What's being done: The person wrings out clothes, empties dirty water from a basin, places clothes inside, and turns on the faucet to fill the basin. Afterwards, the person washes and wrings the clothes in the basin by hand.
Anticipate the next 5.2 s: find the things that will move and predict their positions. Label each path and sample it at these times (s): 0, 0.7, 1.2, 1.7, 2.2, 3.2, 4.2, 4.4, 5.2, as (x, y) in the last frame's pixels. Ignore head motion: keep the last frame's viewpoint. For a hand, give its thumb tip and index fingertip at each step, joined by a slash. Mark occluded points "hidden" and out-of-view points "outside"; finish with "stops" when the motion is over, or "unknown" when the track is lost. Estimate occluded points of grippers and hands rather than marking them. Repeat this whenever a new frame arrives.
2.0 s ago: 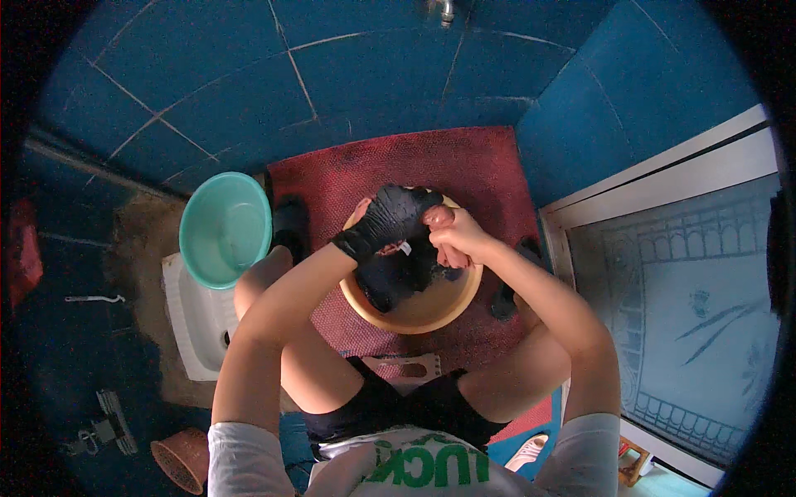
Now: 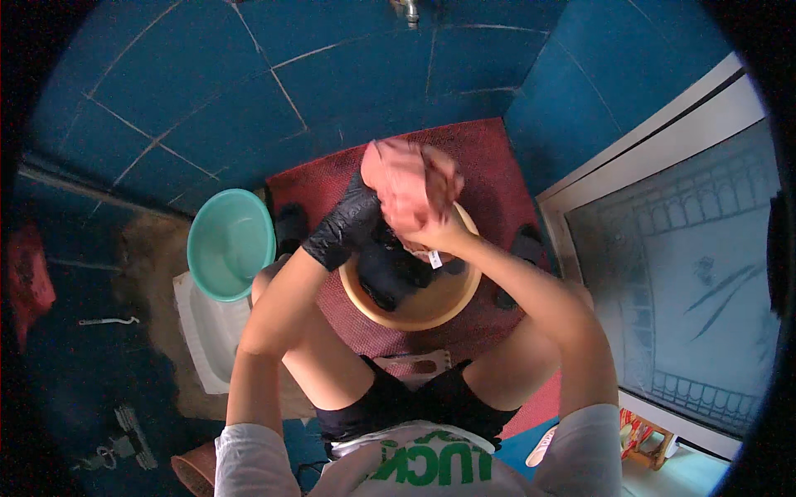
pink garment: (410, 184) (430, 229) (419, 220) (421, 213) (405, 193) (416, 217) (418, 231) (420, 235) (419, 221)
left hand: (392, 180)/(387, 153) (419, 231)/(439, 212) (424, 237)/(422, 211) (417, 223)/(417, 201) (404, 220)/(405, 183) (408, 226)/(403, 208) (401, 240)/(405, 213) (404, 243)/(411, 213) (411, 229)/(412, 200)
right hand: (398, 238)/(409, 188) (453, 169)/(458, 157) (432, 214)/(416, 200) (435, 218)/(430, 201) (431, 233)/(457, 156) (437, 224)/(436, 202) (438, 254)/(414, 225) (434, 255)/(413, 236) (431, 237)/(420, 202)

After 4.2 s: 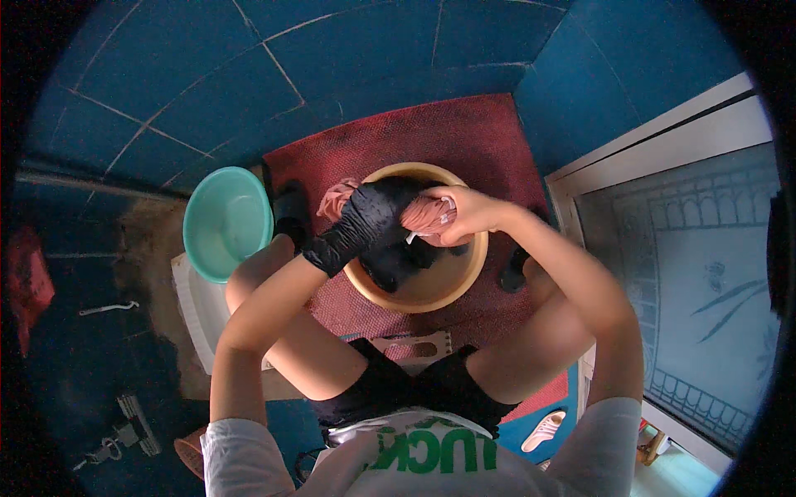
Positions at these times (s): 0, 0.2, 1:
right hand: (445, 241)/(418, 206) (441, 242)/(417, 219) (437, 228)/(426, 183)

